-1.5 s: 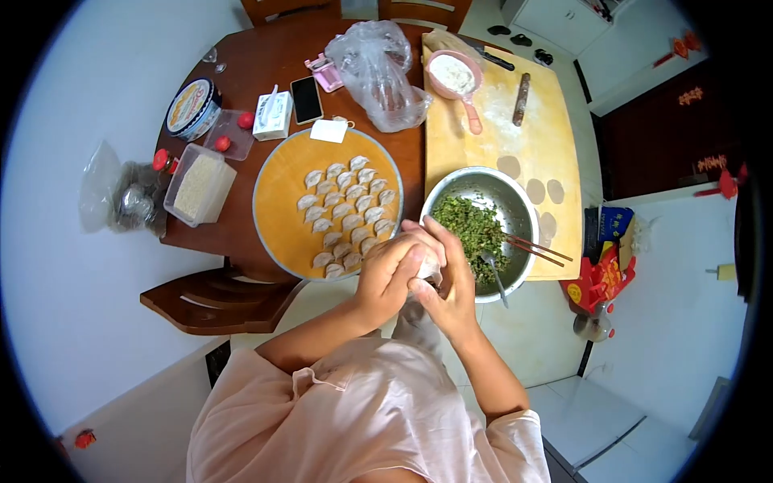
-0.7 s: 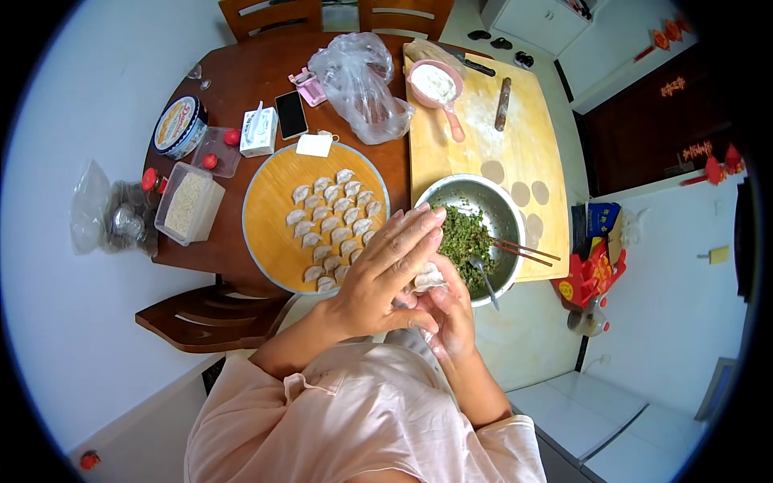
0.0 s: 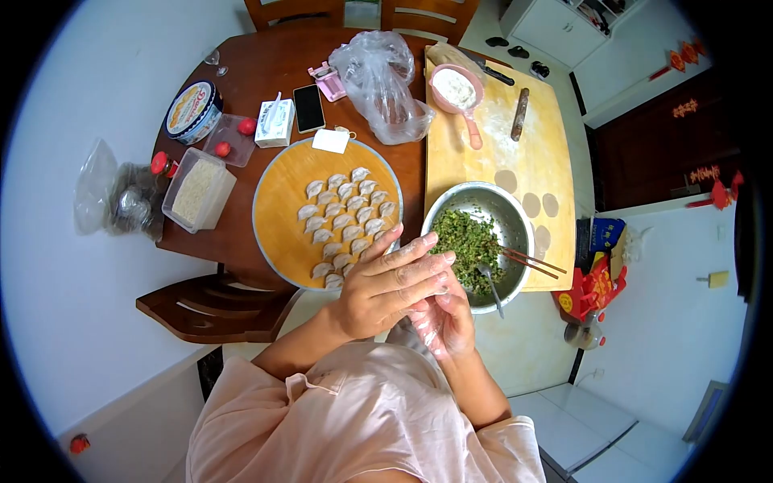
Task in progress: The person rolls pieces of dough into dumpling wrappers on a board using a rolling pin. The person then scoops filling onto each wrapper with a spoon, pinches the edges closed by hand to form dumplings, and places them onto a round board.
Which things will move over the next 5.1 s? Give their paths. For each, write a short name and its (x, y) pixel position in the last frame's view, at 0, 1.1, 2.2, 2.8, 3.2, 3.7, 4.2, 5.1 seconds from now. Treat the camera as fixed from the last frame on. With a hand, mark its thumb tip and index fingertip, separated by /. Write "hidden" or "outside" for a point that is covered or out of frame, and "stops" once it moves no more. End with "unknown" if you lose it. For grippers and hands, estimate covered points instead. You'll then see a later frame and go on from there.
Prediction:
folded dumpling: (432, 285) hidden hidden hidden (314, 259) stops
round dough wrapper / dumpling: (542, 237) (542, 237) (542, 237) (553, 236) (581, 227) (565, 247) (475, 243) (417, 268)
metal spoon: (493, 287) (493, 287) (493, 287) (493, 287) (493, 287) (493, 287) (494, 288) (462, 296)
left hand: (426, 307)/(441, 278) (315, 259)/(314, 254) (315, 262)/(318, 254) (450, 229)/(455, 224) (553, 235)/(559, 215) (545, 248)/(542, 245) (468, 245)/(474, 236) (414, 262)/(418, 254)
right hand: (440, 296)/(420, 251) (440, 294)/(437, 275) (578, 297)/(572, 292) (546, 240)/(554, 232) (572, 236)/(575, 234) (558, 249)/(562, 248) (510, 307)/(516, 291) (471, 306)/(470, 299)

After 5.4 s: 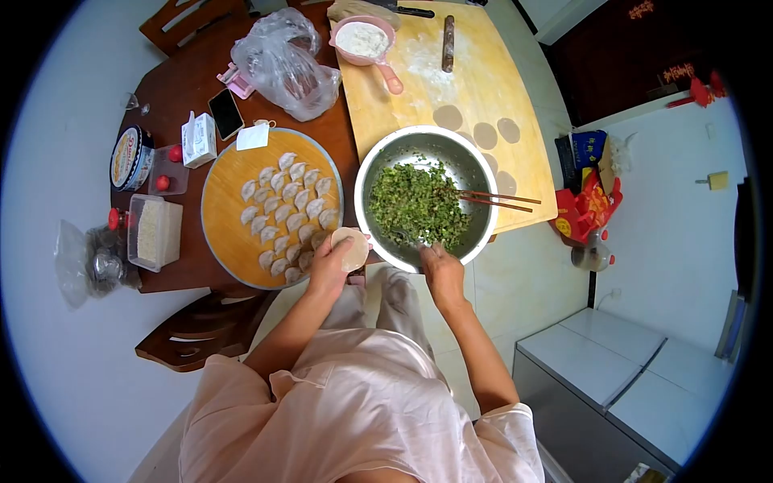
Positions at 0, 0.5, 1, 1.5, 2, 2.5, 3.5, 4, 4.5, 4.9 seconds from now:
round dough wrapper / dumpling: (349, 249) (350, 251) (341, 239) (412, 218) (431, 219) (440, 217) (439, 212) (353, 217) (342, 219) (387, 218)
metal spoon: (424, 244) (426, 251) (404, 245) (442, 235) (456, 237) (462, 236) (452, 235) (446, 251) (411, 255) (438, 233)
left hand: (350, 240)/(356, 231) (350, 243)/(356, 234) (330, 226)/(340, 219) (398, 200)/(413, 196) (415, 199)/(435, 198) (420, 199)/(443, 197) (418, 194)/(441, 191) (337, 202)/(352, 197) (323, 206)/(338, 200) (367, 199)/(388, 197)
right hand: (429, 260)/(423, 249) (437, 268)/(435, 266) (419, 259)/(413, 252) (456, 256)/(450, 245) (468, 269)/(469, 252) (470, 269)/(472, 250) (466, 269)/(466, 250) (453, 266)/(450, 254) (431, 268)/(425, 261) (456, 259)/(450, 244)

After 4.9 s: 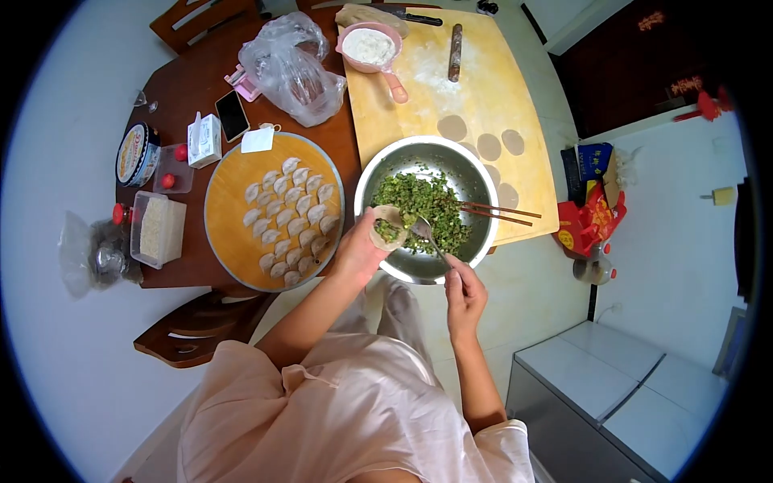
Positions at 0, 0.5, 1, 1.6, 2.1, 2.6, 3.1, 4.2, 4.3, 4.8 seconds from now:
round dough wrapper / dumpling: (386, 227) (411, 219) (409, 210) (434, 245) (427, 260) (433, 279) (449, 283) (462, 299) (468, 301) (482, 317)
metal spoon: (435, 245) (434, 245) (459, 239) hidden hidden hidden (471, 258) stops
left hand: (366, 209)/(388, 207) (391, 199)/(413, 199) (396, 194)/(411, 192) (431, 245)/(441, 227) (431, 263)/(443, 247) (437, 283)/(451, 263) (451, 299)/(466, 265) (448, 310)/(469, 280) (453, 315)/(475, 283) (467, 307)/(486, 303)
right hand: (451, 271)/(447, 257) (450, 281)/(448, 260) (471, 274)/(470, 257) (444, 275)/(450, 266) (435, 283)/(444, 279) (444, 276)/(458, 274) (454, 289)/(468, 283) (461, 304)/(463, 252) (465, 303)/(465, 252) (519, 322)/(479, 278)

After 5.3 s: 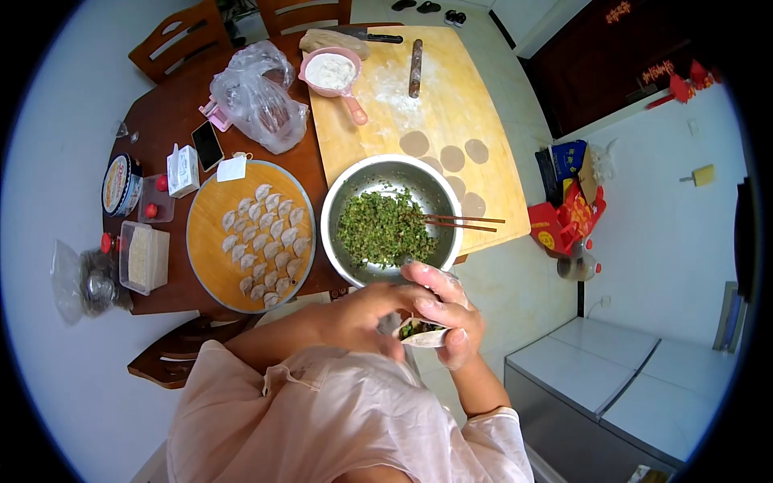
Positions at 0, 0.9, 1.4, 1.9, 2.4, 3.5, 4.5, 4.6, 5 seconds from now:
round dough wrapper / dumpling: (423, 332) (365, 316) (338, 308) (293, 304) (257, 300) (255, 301) (218, 277) (221, 278) (230, 277)
left hand: (406, 366)/(440, 312) (422, 329)/(433, 312) (333, 297)/(352, 292) (272, 311)/(277, 307) (253, 284)/(263, 282) (249, 304)/(242, 269) (225, 285)/(225, 281) (222, 282)/(222, 280) (231, 280)/(229, 277)
right hand: (458, 332)/(410, 299) (437, 320)/(420, 266) (345, 296)/(330, 258) (268, 307)/(260, 288) (245, 295)/(247, 266) (266, 298)/(255, 275) (286, 294)/(278, 278) (301, 294)/(293, 280) (336, 293)/(329, 279)

